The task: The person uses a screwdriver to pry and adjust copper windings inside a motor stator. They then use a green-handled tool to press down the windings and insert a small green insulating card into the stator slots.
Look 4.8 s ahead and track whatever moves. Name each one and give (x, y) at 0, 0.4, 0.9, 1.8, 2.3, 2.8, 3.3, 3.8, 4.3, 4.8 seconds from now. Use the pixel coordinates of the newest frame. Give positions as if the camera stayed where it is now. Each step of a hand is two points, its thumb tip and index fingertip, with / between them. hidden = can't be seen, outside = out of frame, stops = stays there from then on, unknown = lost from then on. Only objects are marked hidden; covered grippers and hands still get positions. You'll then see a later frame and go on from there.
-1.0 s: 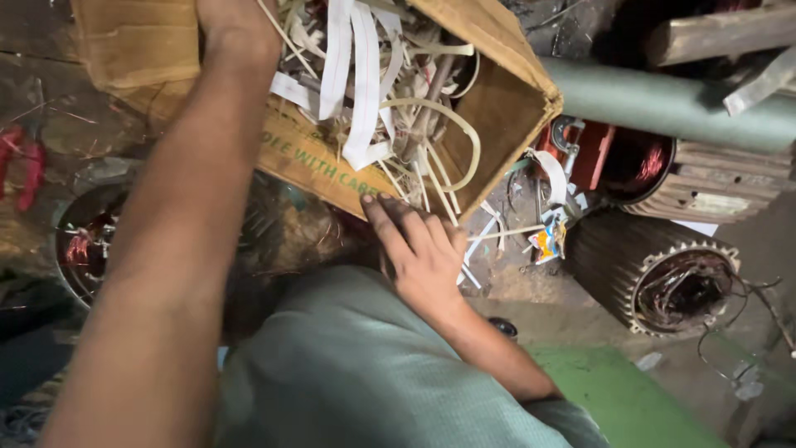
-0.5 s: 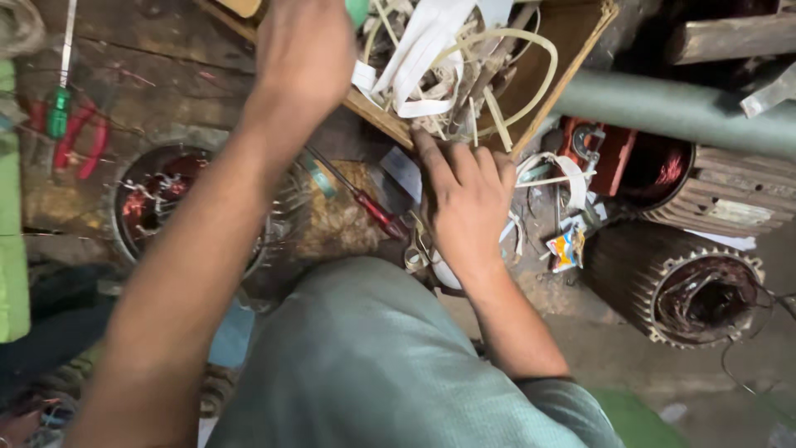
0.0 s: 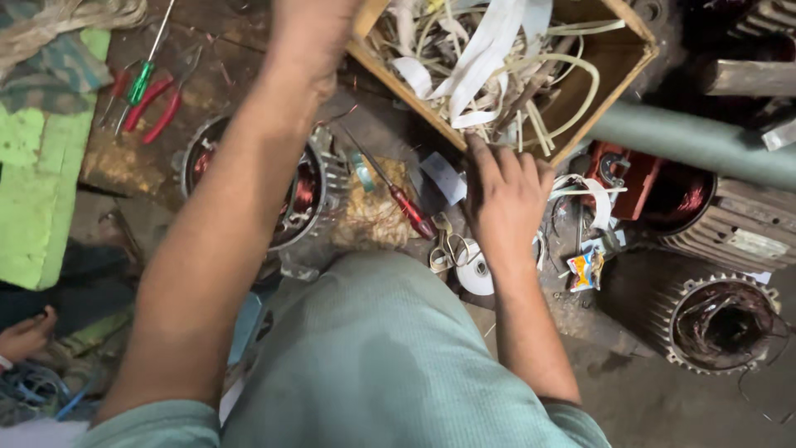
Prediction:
cardboard box of insulation scraps: (504, 62) (547, 29) stops
green insulating card: (438, 62) (459, 96) (290, 120) hidden hidden hidden outside stops
left hand: outside (363, 145)/(386, 129) unknown
right hand: (466, 167)/(475, 132) (405, 153)/(419, 135) (298, 127)/(304, 111) (613, 104)/(608, 95) (374, 256)/(377, 242) (277, 263)/(265, 230) (220, 257)/(217, 188) outside outside (526, 280)/(463, 249)

